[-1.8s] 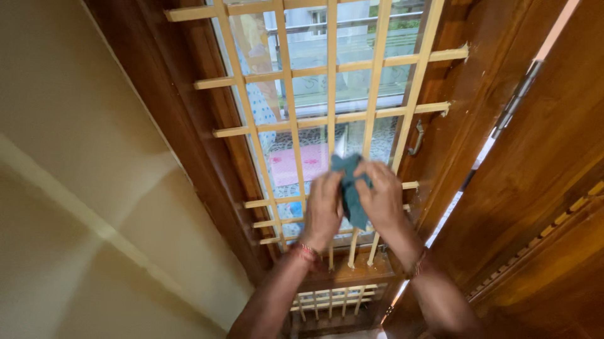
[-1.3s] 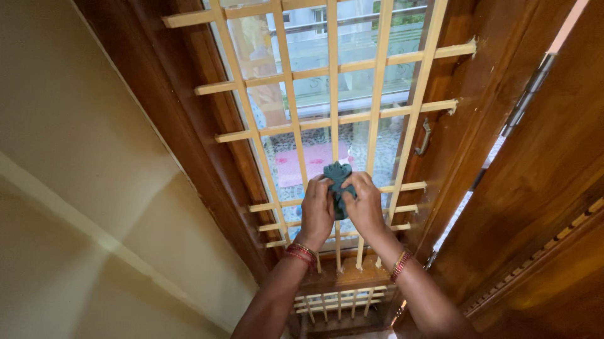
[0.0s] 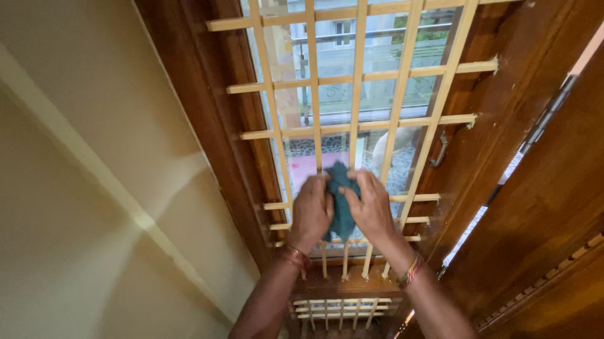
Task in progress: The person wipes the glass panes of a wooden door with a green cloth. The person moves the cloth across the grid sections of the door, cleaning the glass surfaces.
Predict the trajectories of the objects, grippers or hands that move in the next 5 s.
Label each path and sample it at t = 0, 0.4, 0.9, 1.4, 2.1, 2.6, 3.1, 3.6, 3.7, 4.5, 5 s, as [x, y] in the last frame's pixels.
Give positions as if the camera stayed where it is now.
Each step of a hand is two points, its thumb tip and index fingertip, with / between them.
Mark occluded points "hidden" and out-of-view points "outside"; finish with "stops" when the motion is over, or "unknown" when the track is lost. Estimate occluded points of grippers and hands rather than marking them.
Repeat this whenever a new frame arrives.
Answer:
green cloth: [341, 196] [315, 162] [319, 162] [316, 191] [270, 150] [277, 198] [276, 186] [269, 174] [264, 148] [245, 124] [247, 140]
left hand: [326, 194]/[328, 177] [303, 164]/[302, 151] [304, 156]/[303, 146] [305, 189]/[305, 180] [260, 157]/[253, 138] [273, 206]/[266, 189] [270, 193]/[264, 177] [252, 178]/[249, 167] [248, 158]/[246, 139] [265, 162]/[251, 140] [270, 166]/[257, 153]
right hand: [344, 186]/[350, 177] [319, 161]/[322, 146] [325, 155]/[333, 139] [321, 189]/[327, 174] [279, 155]/[281, 137] [288, 203]/[282, 186] [285, 189]/[283, 174] [273, 186]/[280, 175] [271, 175]/[273, 157] [254, 155]/[242, 137] [243, 145]/[243, 135]

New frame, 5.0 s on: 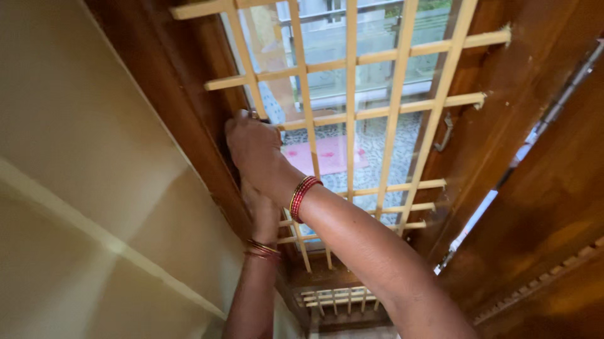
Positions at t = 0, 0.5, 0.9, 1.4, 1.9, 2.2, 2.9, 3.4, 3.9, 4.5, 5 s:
green cloth: [247, 139] [250, 154] [251, 165] [273, 226] [272, 225] [271, 224] [269, 221] [290, 217] [267, 147] [262, 143] [261, 143]
left hand: [273, 165]/[258, 152] [277, 169]/[268, 158] [276, 184]/[267, 170] [274, 240]/[278, 226] [286, 232]/[281, 221] [286, 224]/[280, 212] [278, 239]/[279, 232] [272, 205]/[262, 183] [263, 157]/[253, 134] [252, 147]/[247, 131] [246, 134]/[241, 113]
right hand: [242, 144]/[242, 133] [245, 133]/[245, 124] [250, 154]/[237, 130] [271, 221]/[261, 196] [267, 216]/[260, 192] [269, 216]/[268, 202] [272, 238]/[271, 213] [297, 205]/[304, 185] [277, 158]/[263, 134] [269, 140]/[263, 128] [268, 114]/[251, 99]

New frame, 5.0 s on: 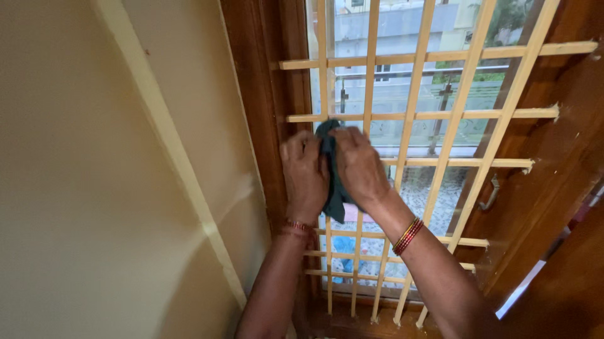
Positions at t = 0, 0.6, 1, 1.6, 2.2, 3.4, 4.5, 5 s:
green cloth: [331, 165] [330, 174] [330, 184] [384, 175] [383, 180] [422, 180] [473, 190] [469, 167]
left hand: [319, 156]/[320, 137] [314, 145]/[312, 127] [318, 161]/[308, 145] [374, 168]/[381, 154] [370, 176]/[379, 161] [414, 169]/[421, 149] [456, 161]/[464, 140] [454, 157]/[462, 149]
right hand: [343, 142]/[332, 128] [324, 141]/[317, 130] [323, 154]/[317, 144] [399, 161]/[386, 146] [397, 164]/[386, 152] [432, 169]/[435, 157] [502, 154]/[498, 144] [488, 150]/[485, 140]

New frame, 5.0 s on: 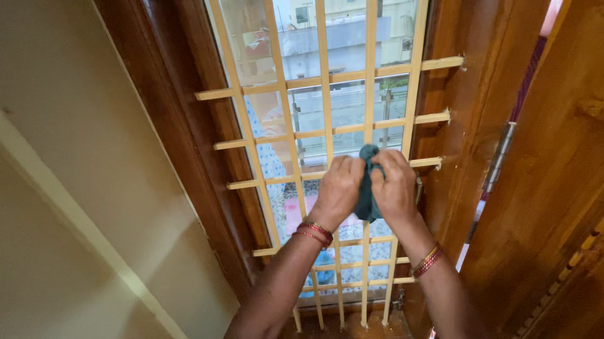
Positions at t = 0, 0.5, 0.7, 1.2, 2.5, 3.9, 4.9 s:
green cloth: [368, 183] [369, 186] [373, 184] [388, 192] [405, 174] [413, 160] [417, 162]
left hand: [357, 175]/[361, 167] [360, 172]/[361, 166] [363, 173]/[362, 163] [378, 176]/[386, 160] [392, 156]/[390, 153] [390, 158]/[395, 141] [392, 197]/[395, 174]
right hand: [379, 167]/[375, 159] [380, 168]/[379, 158] [381, 162]/[378, 152] [407, 172]/[400, 161] [415, 159]/[422, 144] [418, 173]/[416, 167] [426, 180]/[419, 159]

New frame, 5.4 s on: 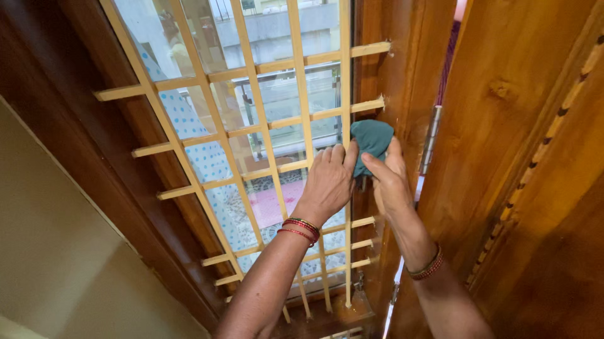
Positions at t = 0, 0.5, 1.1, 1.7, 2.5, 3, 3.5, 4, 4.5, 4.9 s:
green cloth: [371, 141] [359, 144] [358, 155] [360, 156] [361, 158] [369, 243] [345, 171] [346, 179] [344, 173] [344, 187]
left hand: [352, 175]/[353, 139] [360, 187]/[358, 152] [349, 196]/[354, 156] [351, 190]/[352, 153] [343, 180]/[351, 160] [352, 245]/[357, 228] [342, 188]/[332, 161] [348, 197]/[332, 170] [343, 190]/[336, 166] [344, 199]/[336, 181]
right hand: [368, 156]/[372, 129] [362, 150]/[363, 129] [362, 160]/[367, 138] [371, 166]/[368, 136] [369, 166]/[366, 138] [369, 223]/[367, 217] [358, 175]/[358, 158] [357, 201]/[363, 181] [351, 182]/[361, 166] [346, 194]/[356, 182]

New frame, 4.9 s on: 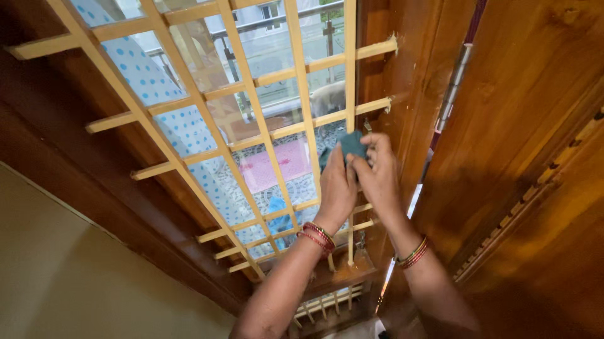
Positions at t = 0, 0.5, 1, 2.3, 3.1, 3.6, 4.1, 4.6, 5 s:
green cloth: [349, 149] [349, 134] [350, 175] [302, 147] [311, 154] [319, 191] [286, 203] [279, 189] [277, 166]
left hand: [349, 162]/[340, 142] [351, 147]/[343, 128] [354, 183]/[347, 172] [318, 168]/[293, 143] [312, 161]/[302, 139] [321, 194]/[315, 183] [289, 221]/[275, 199] [280, 196]/[274, 178] [273, 169]/[261, 150]
right hand: [352, 157]/[363, 142] [359, 144]/[366, 129] [358, 178]/[364, 167] [326, 146]/[330, 133] [313, 151]/[322, 135] [321, 192]/[330, 183] [297, 208]/[305, 196] [284, 189]/[287, 174] [279, 162]/[283, 145]

